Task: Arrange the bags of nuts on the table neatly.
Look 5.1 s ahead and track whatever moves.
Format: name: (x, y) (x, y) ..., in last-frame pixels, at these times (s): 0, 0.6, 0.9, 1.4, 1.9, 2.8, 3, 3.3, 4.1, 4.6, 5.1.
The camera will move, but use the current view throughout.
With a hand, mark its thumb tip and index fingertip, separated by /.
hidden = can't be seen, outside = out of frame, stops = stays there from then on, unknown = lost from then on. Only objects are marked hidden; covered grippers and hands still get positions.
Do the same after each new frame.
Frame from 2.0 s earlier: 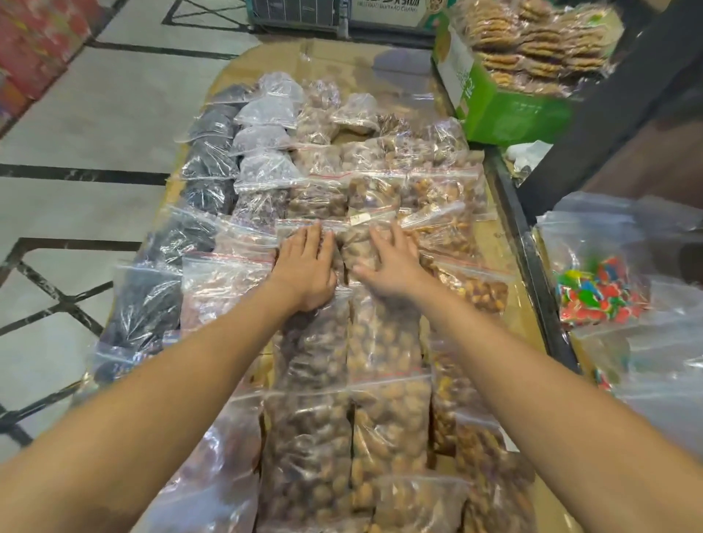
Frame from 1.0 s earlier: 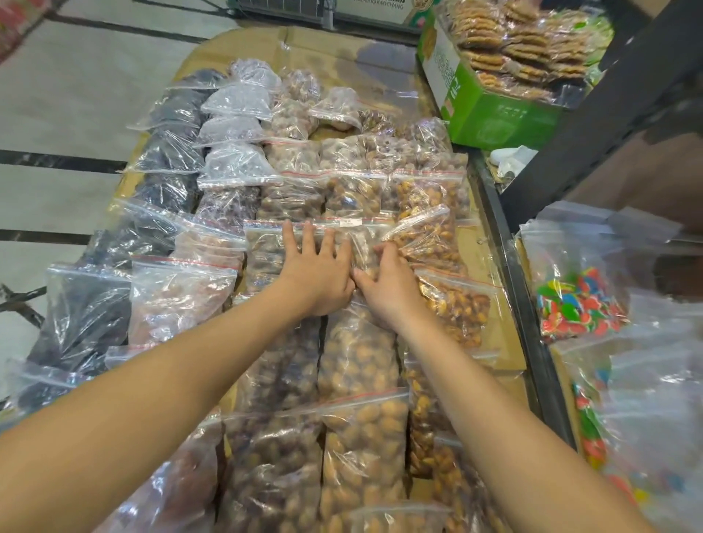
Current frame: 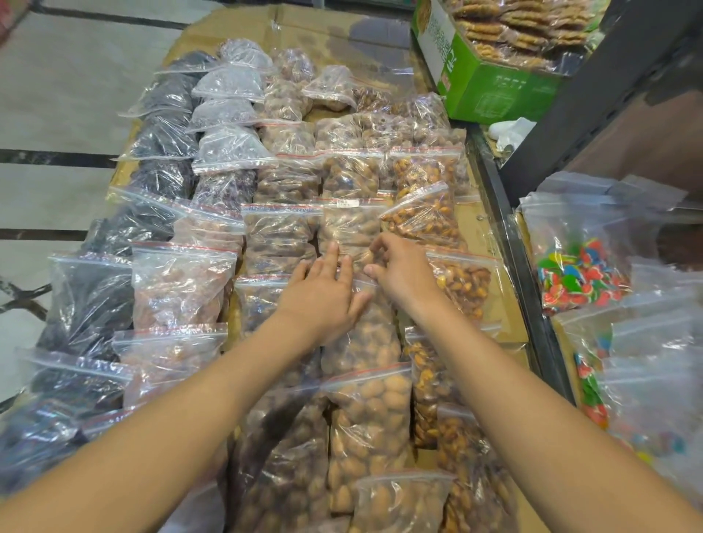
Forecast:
left hand: (365, 288)/(345, 252) (366, 301)/(347, 268) (368, 304)/(350, 269) (354, 361)/(338, 309) (351, 361)/(349, 312) (352, 365)/(353, 316) (351, 365)/(360, 319) (371, 415)/(363, 357) (347, 377)/(349, 333) (374, 422)/(362, 377) (348, 506)/(366, 432)
right hand: (363, 268)/(370, 255) (375, 286)/(362, 268) (373, 300)/(357, 268) (366, 346)/(371, 301) (364, 342)/(390, 288) (364, 381)/(367, 336) (366, 385)/(368, 337) (375, 398)/(368, 372) (425, 383)/(420, 385) (387, 398)/(387, 378) (397, 456)/(397, 430)

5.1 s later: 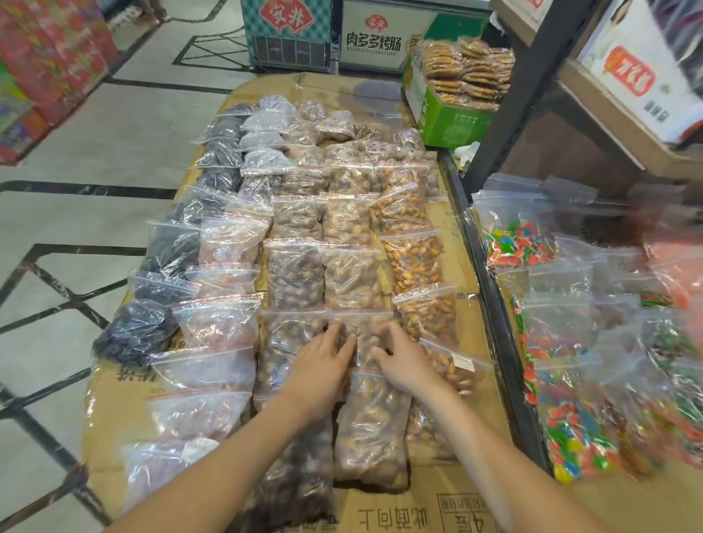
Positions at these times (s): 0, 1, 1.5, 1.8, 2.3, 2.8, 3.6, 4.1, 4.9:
bag of light brown pecans: (373, 431) (373, 431) (373, 431) (373, 431) (373, 431) (373, 431) (375, 450) (372, 450) (370, 437)
left hand: (338, 381)/(351, 334) (345, 380)/(358, 339) (347, 384)/(352, 349) (353, 380)/(356, 342) (350, 391)/(358, 341) (352, 382)/(361, 339) (357, 420)/(365, 363) (344, 412)/(358, 367) (375, 482)/(362, 421)
right hand: (372, 346)/(373, 332) (367, 346)/(379, 327) (359, 341)/(371, 336) (366, 355)/(381, 326) (366, 370)/(369, 340) (370, 389)/(362, 375) (365, 384)/(375, 366) (380, 384)/(385, 368) (377, 449)/(393, 411)

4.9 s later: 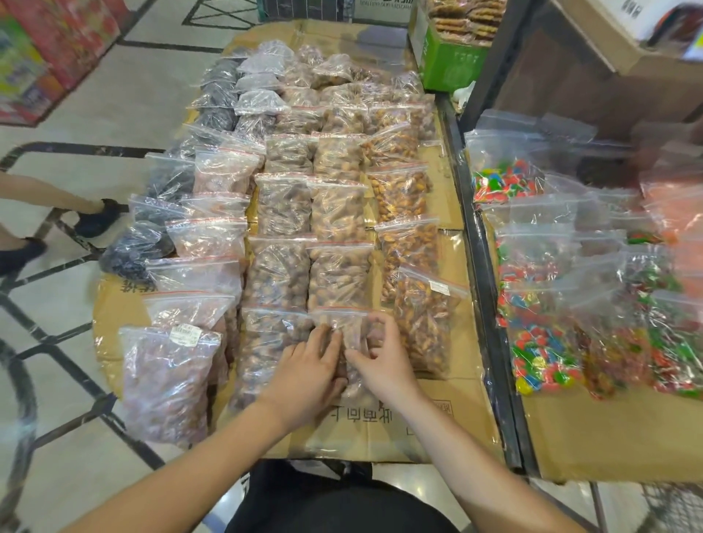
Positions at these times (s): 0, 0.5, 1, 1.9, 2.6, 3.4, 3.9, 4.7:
bag of light brown pecans: (351, 357) (351, 364) (354, 365) (344, 364) (326, 361) stops
bag of almonds: (392, 146) (392, 146) (392, 146) (392, 146) (392, 146) (395, 143) (400, 154) (401, 164)
left hand: (345, 379)/(337, 330) (344, 383)/(336, 334) (340, 397)/(339, 343) (323, 396)/(326, 358) (377, 227)/(368, 203) (395, 159)/(385, 146) (401, 174)/(391, 147) (402, 181)/(395, 152)
right hand: (348, 353)/(365, 322) (340, 342)/(362, 314) (342, 340)/(368, 307) (344, 388)/(351, 331) (400, 226)/(409, 204) (404, 151)/(414, 140) (403, 160)/(414, 143) (410, 155)/(419, 152)

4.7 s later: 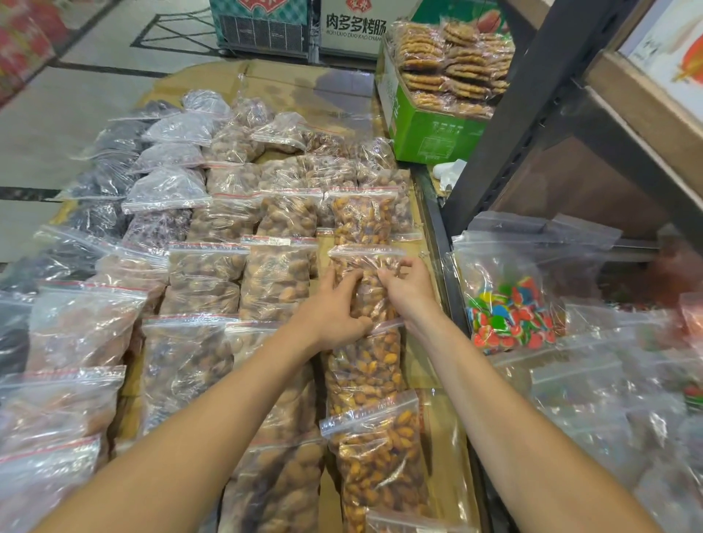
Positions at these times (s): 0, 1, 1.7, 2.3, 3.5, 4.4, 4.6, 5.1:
bag of almonds: (379, 456) (379, 456) (379, 456) (379, 456) (379, 494) (380, 494) (380, 496) (379, 500)
left hand: (370, 322)/(360, 268) (364, 393)/(348, 350) (368, 392)/(354, 339) (366, 414)/(353, 354) (376, 529)/(355, 469) (369, 526)/(356, 488) outside/(357, 483) (376, 530)/(345, 468)
right hand: (380, 270)/(393, 263) (377, 363)/(403, 350) (375, 387)/(403, 356) (374, 384)/(393, 334) (383, 523)/(402, 475) (382, 520)/(401, 479) (388, 522)/(403, 475) (381, 522)/(401, 461)

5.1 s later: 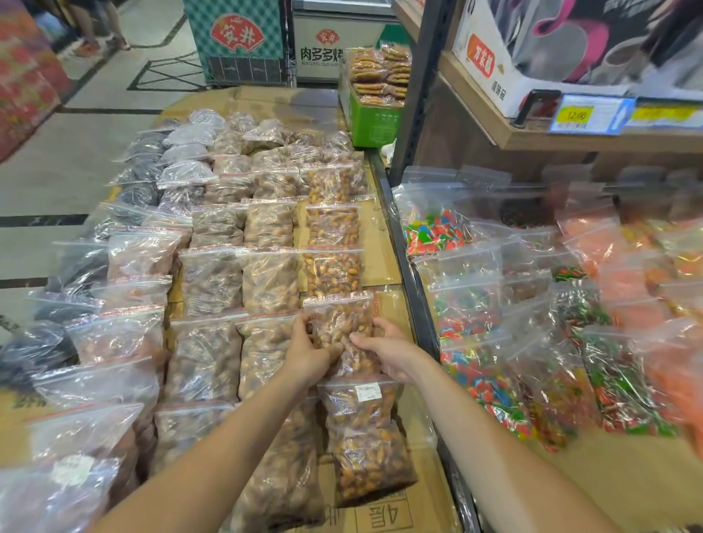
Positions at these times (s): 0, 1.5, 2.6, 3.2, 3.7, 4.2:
bag of almonds: (342, 333) (343, 345) (337, 347) stops
bag of almonds with white label: (367, 442) (367, 442) (364, 420) (359, 414) (358, 418) (357, 431)
left hand: (340, 348)/(320, 319) (338, 361)/(341, 329) (370, 451)/(345, 395) (359, 469)/(337, 406) (361, 461)/(345, 410) (350, 459)/(341, 420)
right hand: (343, 341)/(359, 323) (348, 365)/(353, 324) (375, 414)/(377, 405) (367, 462)/(376, 411) (369, 465)/(377, 419) (354, 450)/(369, 419)

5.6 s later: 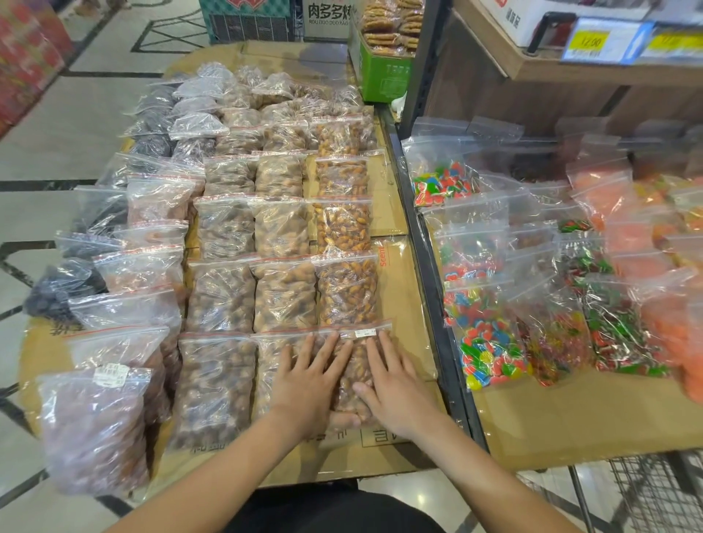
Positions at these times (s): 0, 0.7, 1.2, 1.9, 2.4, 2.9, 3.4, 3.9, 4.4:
bag of almonds with white label: (357, 379) (379, 391) stops
left hand: (363, 418)/(348, 338) (316, 298)/(301, 272) (295, 228)/(295, 207) (297, 199)/(292, 181) (254, 190)/(244, 169) (244, 179)/(235, 164) (240, 208)/(236, 203) (245, 236)/(240, 215) (249, 298)/(242, 266)
right hand: (354, 381)/(369, 337) (327, 300)/(339, 278) (321, 233)/(328, 208) (321, 200)/(325, 183) (287, 186)/(291, 173) (260, 176)/(271, 163) (270, 200)/(276, 185) (268, 246)/(275, 222) (270, 299)/(282, 268)

